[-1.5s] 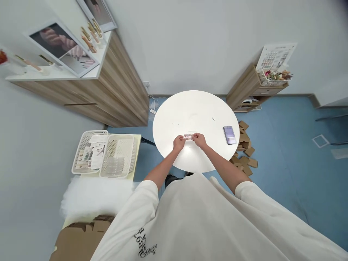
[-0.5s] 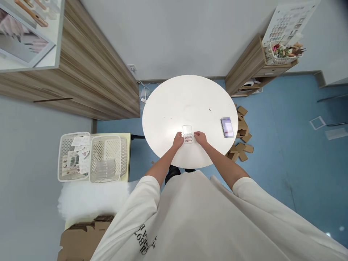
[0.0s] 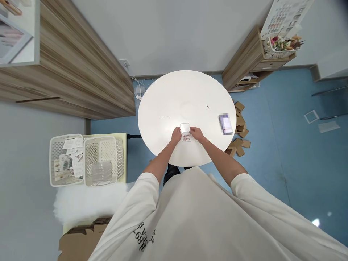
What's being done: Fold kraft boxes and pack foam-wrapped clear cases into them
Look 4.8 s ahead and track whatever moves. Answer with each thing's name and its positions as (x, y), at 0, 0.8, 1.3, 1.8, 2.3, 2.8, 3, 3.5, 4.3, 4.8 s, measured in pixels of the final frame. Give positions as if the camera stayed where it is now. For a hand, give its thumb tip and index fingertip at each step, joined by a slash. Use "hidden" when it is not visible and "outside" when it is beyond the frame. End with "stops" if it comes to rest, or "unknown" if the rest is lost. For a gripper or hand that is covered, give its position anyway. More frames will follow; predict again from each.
small clear plastic case with press-on nails: (186, 134) (185, 135) (184, 135) (183, 135) (177, 133) (168, 131) stops
left hand: (181, 133)/(181, 128) (180, 136)/(182, 129) (181, 148)/(184, 138) (183, 153)/(185, 141) (177, 150)/(178, 138) (166, 149)/(168, 136) (164, 151)/(165, 139) (146, 176)/(144, 167) (119, 210)/(115, 200) (118, 211)/(114, 200)
right hand: (190, 133)/(188, 130) (192, 128)/(189, 128) (189, 146)/(187, 137) (190, 150)/(187, 138) (183, 146)/(179, 136) (176, 144)/(171, 134) (177, 146)/(172, 137) (155, 164)/(152, 162) (125, 203)/(125, 198) (127, 200)/(128, 195)

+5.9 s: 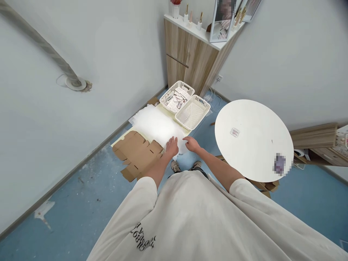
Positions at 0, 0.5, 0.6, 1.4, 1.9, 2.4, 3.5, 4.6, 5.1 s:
small clear plastic case with press-on nails: (235, 133) (235, 133) (235, 133) (235, 133) (235, 133) (235, 133) (255, 144) (247, 145) (249, 145)
thin white foam sheet: (163, 129) (193, 120) (200, 120) (254, 141) (255, 143) (254, 140) (256, 142) (255, 142) (259, 141)
left hand: (177, 146)/(177, 137) (198, 136)/(196, 126) (207, 136)/(205, 126) (247, 154)/(247, 149) (244, 154)/(246, 150) (243, 141)/(245, 139) (260, 145)/(258, 139) (252, 147)/(253, 143) (253, 139)/(252, 138)
right hand: (188, 143)/(182, 140) (211, 126)/(206, 119) (221, 127)/(216, 119) (260, 155)/(258, 150) (259, 156)/(256, 151) (250, 155)/(248, 149) (242, 153)/(242, 147) (256, 159)/(251, 157) (259, 149)/(257, 149)

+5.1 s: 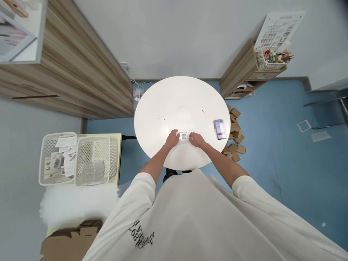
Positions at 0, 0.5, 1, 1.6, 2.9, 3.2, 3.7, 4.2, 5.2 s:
thin white foam sheet: (183, 133) (181, 133) (183, 136) (183, 141) (183, 136) (184, 136) (183, 138) (178, 135) (174, 135)
left hand: (179, 134)/(178, 131) (182, 146)/(186, 143) (180, 142)/(185, 137) (182, 150)/(183, 145) (178, 136)/(179, 134) (178, 137)/(179, 133) (180, 143)/(185, 135) (180, 142)/(182, 131) unknown
right hand: (191, 138)/(190, 139) (188, 131)/(189, 133) (191, 136)/(189, 132) (187, 149)/(184, 146) (191, 135)/(192, 131) (191, 138)/(193, 137) (191, 139)/(191, 139) (184, 142)/(182, 138) (181, 141)/(179, 137)

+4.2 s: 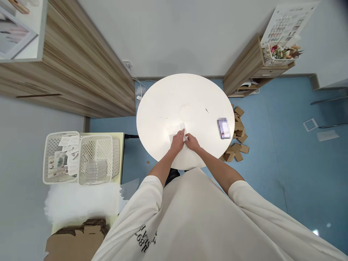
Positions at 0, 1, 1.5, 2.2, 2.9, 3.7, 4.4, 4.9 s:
small clear plastic case with press-on nails: hidden hidden hidden hidden hidden (180, 135) (161, 131) (151, 130)
thin white foam sheet: (181, 134) (179, 133) (181, 132) (182, 132) (181, 139) (180, 135) (161, 131) (151, 130)
right hand: (187, 141)/(185, 136) (184, 140)/(182, 136) (186, 140)/(183, 135) (189, 144)/(183, 138) (186, 146)/(182, 144) (184, 136)/(183, 132) (166, 137)/(164, 130) (157, 139)/(154, 130)

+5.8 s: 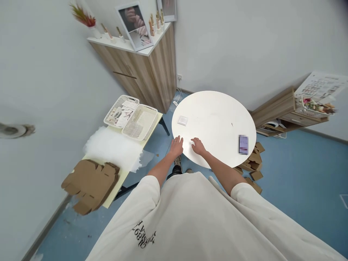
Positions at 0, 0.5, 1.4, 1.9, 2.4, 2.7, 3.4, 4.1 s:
brown kraft cardboard box blank: (89, 184) (89, 184) (96, 179) (97, 178) (92, 179) (82, 179) (130, 137) (205, 137)
left hand: (181, 147)/(183, 138) (157, 165)/(155, 155) (98, 202)/(96, 198) (93, 204)/(97, 199) (85, 206)/(90, 201) (70, 208)/(73, 196) (128, 165)/(127, 153) (203, 151)/(205, 145)
right hand: (193, 145)/(191, 140) (169, 155)/(166, 151) (108, 189)/(104, 187) (106, 188)/(105, 185) (98, 188)/(96, 185) (84, 188)/(77, 187) (141, 155)/(131, 147) (212, 152)/(209, 143)

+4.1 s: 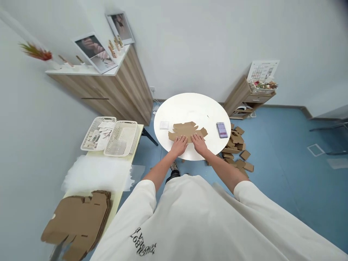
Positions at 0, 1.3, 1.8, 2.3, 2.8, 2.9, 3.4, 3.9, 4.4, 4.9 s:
brown kraft cardboard box blank: (186, 132) (191, 121) stops
left hand: (187, 144)/(188, 138) (188, 136)/(189, 135) (188, 136)/(191, 132) (188, 135)/(192, 131) (187, 135)/(190, 132) (186, 135)/(190, 132) (177, 132)/(180, 126) (180, 133)/(180, 129) (186, 135)/(186, 128) (184, 135)/(185, 131)
right hand: (196, 143)/(191, 136) (194, 137)/(194, 136) (200, 123)/(199, 122) (201, 124)/(199, 123) (193, 135)/(194, 126) stops

